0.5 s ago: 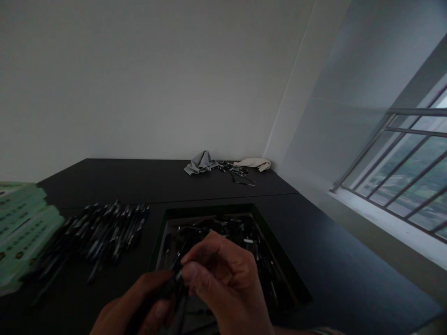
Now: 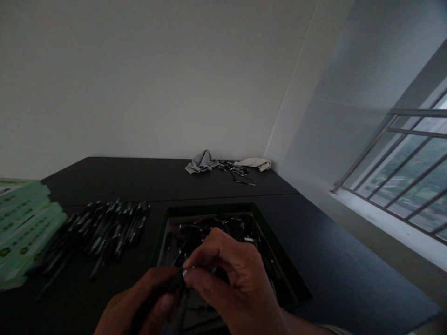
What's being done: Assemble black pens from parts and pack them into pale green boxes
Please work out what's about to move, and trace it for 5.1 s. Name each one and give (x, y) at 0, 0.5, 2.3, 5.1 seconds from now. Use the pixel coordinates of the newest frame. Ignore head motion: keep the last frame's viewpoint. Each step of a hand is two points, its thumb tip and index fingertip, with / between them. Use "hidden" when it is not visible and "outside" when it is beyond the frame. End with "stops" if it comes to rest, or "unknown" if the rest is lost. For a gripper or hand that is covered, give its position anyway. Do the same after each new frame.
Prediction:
black pen barrel: hidden (160, 297) hidden (87, 267)
silver pen tip: (184, 274) hidden hidden (76, 211)
right hand: (184, 275)/(184, 277) (185, 270)/(194, 283) (225, 266)/(219, 267) unknown

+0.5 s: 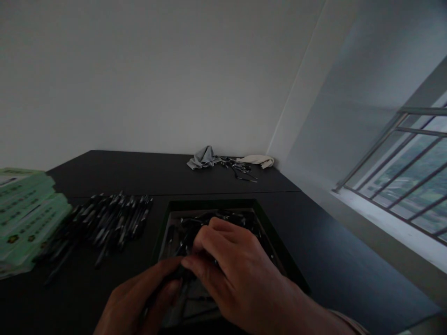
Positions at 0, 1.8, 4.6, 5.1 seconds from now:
black pen barrel: (162, 286) hidden (91, 255) (206, 234)
right hand: (187, 261)/(196, 273) (225, 259)/(220, 260) unknown

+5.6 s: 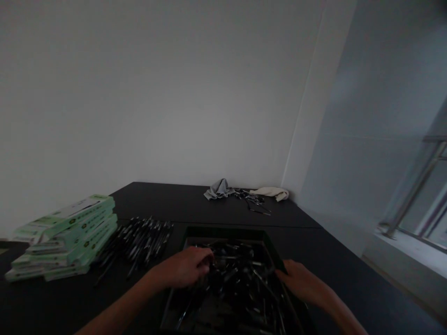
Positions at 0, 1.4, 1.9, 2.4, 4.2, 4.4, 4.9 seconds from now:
dark green tray of pen parts: (230, 284) (215, 209) (207, 206) (198, 201) (205, 201) stops
pale green pen box: (66, 215) (66, 215) (66, 215) hidden (102, 292) (94, 296) (90, 288)
right hand: (276, 269)/(272, 272) (234, 201)/(237, 200) unknown

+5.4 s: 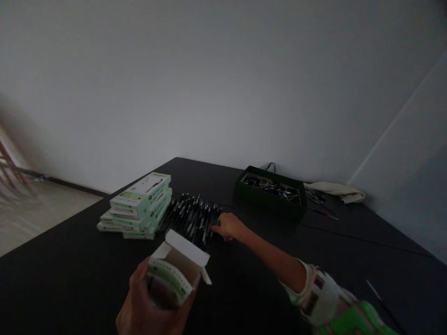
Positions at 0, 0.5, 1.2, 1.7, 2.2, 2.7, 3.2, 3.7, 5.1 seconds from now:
pale green pen box: (179, 285) (175, 270) (182, 271) (181, 271) (179, 273) (175, 272) (175, 270) stops
black pen: hidden (220, 221) (239, 231) (216, 243) hidden hidden hidden hidden hidden
pair of black pens: hidden hidden hidden hidden hidden hidden (222, 217) (219, 231) (190, 256)
right hand: (211, 229)/(214, 228) (218, 223)/(221, 222) (231, 241)/(232, 236) (213, 262)/(213, 264) (203, 267)/(199, 269) (214, 221)/(217, 218) (218, 214)/(221, 213) (203, 244)/(205, 246) (194, 265)/(183, 241)

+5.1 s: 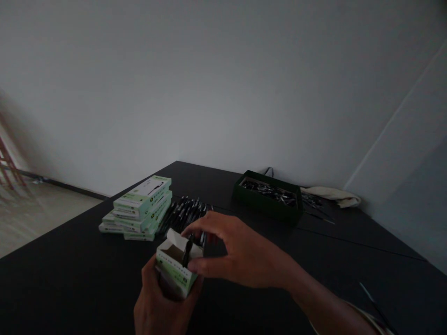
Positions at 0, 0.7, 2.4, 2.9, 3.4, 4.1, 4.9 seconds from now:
bunch of black pens: hidden hidden hidden (212, 229) (217, 238) (236, 216) (231, 218)
left hand: (194, 265)/(162, 253) (193, 265)/(165, 252) (187, 260)/(153, 254) (184, 260)/(150, 253) (188, 261)/(153, 253) (199, 263)/(167, 251) (206, 271)/(174, 251)
right hand: (194, 259)/(184, 238) (208, 254)/(178, 253) (208, 210)/(210, 209) (210, 213)/(214, 210) (206, 216)/(210, 212) (221, 189)/(224, 201) (195, 210)/(210, 220)

